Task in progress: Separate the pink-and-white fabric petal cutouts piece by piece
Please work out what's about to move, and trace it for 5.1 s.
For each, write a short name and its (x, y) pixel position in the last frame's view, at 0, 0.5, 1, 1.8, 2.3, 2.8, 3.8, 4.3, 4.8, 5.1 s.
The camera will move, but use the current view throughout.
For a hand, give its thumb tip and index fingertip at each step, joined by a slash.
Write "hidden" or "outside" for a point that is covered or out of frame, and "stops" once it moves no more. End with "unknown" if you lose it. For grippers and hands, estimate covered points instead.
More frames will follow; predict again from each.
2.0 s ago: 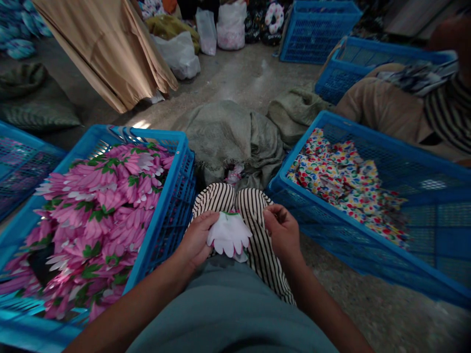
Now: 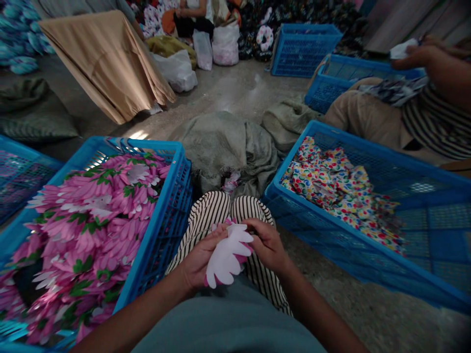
pink-and-white fabric petal cutout: (227, 255) (232, 261) (232, 257) (233, 239) (233, 238) hidden hidden hidden hidden hidden
pink-and-white fabric petal cutout: hidden hidden hidden hidden hidden (231, 260) (235, 246) (231, 251) (237, 254) (235, 251)
small pink-handled thread snips: hidden hidden hidden hidden hidden (274, 229) hidden hidden hidden (255, 235)
left hand: (230, 233)/(232, 228) (233, 237)/(235, 230) (232, 237)/(232, 230) (237, 238)/(243, 236) (219, 217)/(231, 224) (121, 191)/(128, 194) (233, 241)/(234, 241) (231, 235)/(230, 238) (239, 245)/(239, 244) (237, 239)/(237, 244)
right hand: (247, 235)/(237, 229) (246, 237)/(236, 232) (268, 218)/(254, 215) (236, 238)/(237, 243) (242, 246)/(241, 248) (263, 226)/(266, 234) (241, 241)/(241, 243) (245, 243)/(244, 236) (250, 235)/(254, 235) (254, 244)/(250, 231)

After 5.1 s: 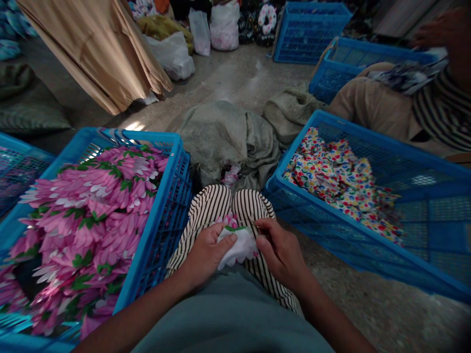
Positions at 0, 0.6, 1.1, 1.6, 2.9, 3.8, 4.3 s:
pink-and-white fabric petal cutout: (238, 246) (237, 254) (237, 257) (242, 233) (235, 230) (235, 233) (238, 236)
small pink-handled thread snips: (258, 229) (252, 234) (249, 234) (260, 242) (276, 232) hidden hidden
left hand: (239, 234)/(239, 239) (240, 238)/(240, 241) (241, 241)/(242, 246) (235, 250)/(241, 253) (225, 238)/(237, 230) (232, 224)/(239, 218) (248, 244)/(243, 221)
right hand: (257, 238)/(253, 225) (253, 241)/(247, 226) (255, 240)/(248, 229) (261, 233)/(255, 252) (262, 228)/(264, 241) (247, 223)/(245, 217) (243, 223)/(245, 232)

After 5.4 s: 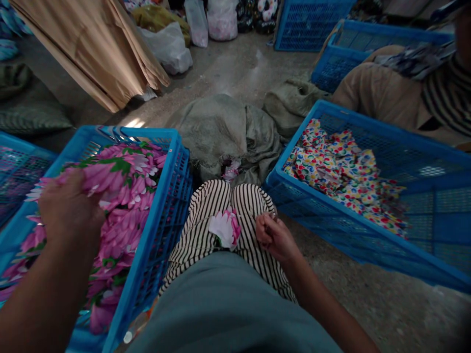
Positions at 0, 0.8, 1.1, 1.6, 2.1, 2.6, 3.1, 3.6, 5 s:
pink-and-white fabric petal cutout: (222, 229) (229, 240) (233, 237) (235, 238) (235, 236) (232, 248) (233, 253) (233, 258) (247, 233)
left hand: (85, 175)/(115, 184) (224, 222)/(225, 223) (224, 218)/(226, 225) (229, 224)/(228, 233) (229, 229)/(231, 235) (236, 237)/(230, 253) (239, 240)/(237, 256) (241, 241)/(237, 254) (242, 243)/(239, 215)
right hand: (262, 214)/(263, 225) (247, 225)/(238, 220) (243, 226)/(243, 227) (243, 228)/(242, 229) (247, 223)/(248, 227) (241, 240)/(241, 248) (241, 240)/(246, 251) (246, 238)/(243, 245) (248, 230)/(248, 236)

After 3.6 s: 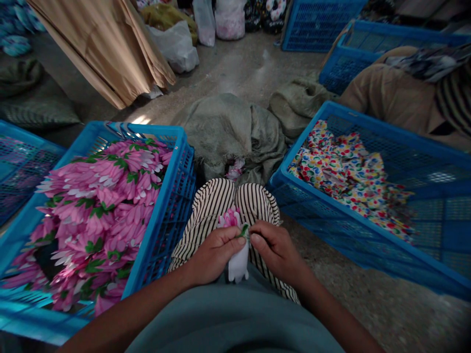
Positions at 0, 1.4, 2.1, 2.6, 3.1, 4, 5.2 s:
pink-and-white fabric petal cutout: (238, 255) (252, 231) (243, 232) (243, 233) (244, 233) (245, 246) (242, 238)
left hand: (246, 239)/(242, 252) (247, 241)/(244, 214) (235, 219)/(237, 216) (230, 218)/(236, 210) (231, 218)/(237, 210) (239, 226)/(236, 227) (238, 218)/(241, 215)
right hand: (251, 237)/(248, 243) (254, 228)/(253, 234) (267, 222)/(268, 230) (264, 224)/(262, 226) (255, 230)/(257, 228) (272, 241)/(261, 232) (243, 244)/(239, 236)

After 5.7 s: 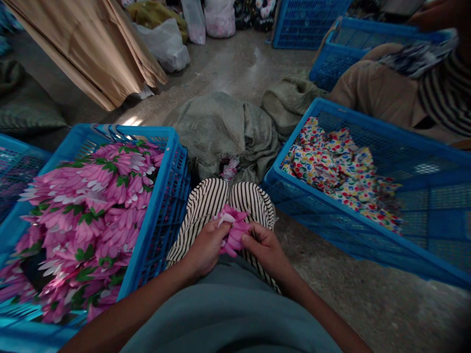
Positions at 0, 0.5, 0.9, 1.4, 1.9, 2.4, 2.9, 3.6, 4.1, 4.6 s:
pink-and-white fabric petal cutout: (233, 231) (232, 234) (179, 206) hidden hidden hidden hidden hidden hidden hidden
pink-and-white fabric petal cutout: hidden hidden (224, 227) (227, 225) (235, 232) (232, 246) (233, 250) (235, 251) (236, 239) (240, 252)
small pink-handled thread snips: hidden (256, 234) (253, 236) (260, 245) (255, 242) (249, 238) (244, 235) hidden hidden hidden
left hand: (236, 222)/(243, 223) (221, 208)/(222, 234) (160, 190)/(169, 189) (221, 243)/(229, 242) (228, 221)/(232, 222) (234, 228)/(234, 232) (236, 231)/(239, 236) (237, 234)/(240, 239) (233, 224)/(232, 223) (239, 235)/(238, 239)
right hand: (242, 236)/(242, 241) (254, 231)/(252, 241) (248, 226)/(249, 242) (257, 219)/(259, 232) unknown

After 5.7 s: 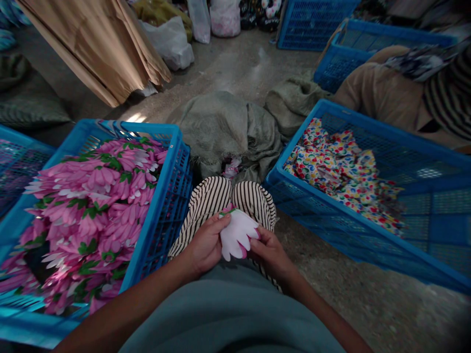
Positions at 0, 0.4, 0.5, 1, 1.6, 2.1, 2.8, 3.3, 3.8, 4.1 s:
pink-and-white fabric petal cutout: (238, 234) (243, 232) (241, 238) (243, 227) (240, 224) (233, 231) hidden hidden hidden hidden
pink-and-white fabric petal cutout: (229, 208) (229, 208) (229, 208) (229, 208) (229, 208) (229, 208) (229, 208) (229, 226) (228, 239) (224, 235)
small pink-handled thread snips: hidden hidden hidden hidden hidden (245, 264) (261, 247) hidden hidden hidden
left hand: (236, 217)/(237, 215) (247, 236)/(243, 216) (250, 237)/(253, 236) (237, 223)/(238, 231) (230, 209)/(235, 209) (222, 209)/(232, 221) (209, 227)/(218, 215) (225, 217)/(227, 218) (239, 229)/(240, 224) (234, 222)/(234, 220)
right hand: (250, 239)/(243, 234) (249, 228)/(247, 229) (249, 230)/(248, 236) (241, 236)/(239, 223) (254, 223)/(252, 229) (238, 224)/(241, 234) (261, 213)/(261, 223) (249, 226)/(244, 220) (240, 229)/(240, 222) (253, 235)/(245, 232)

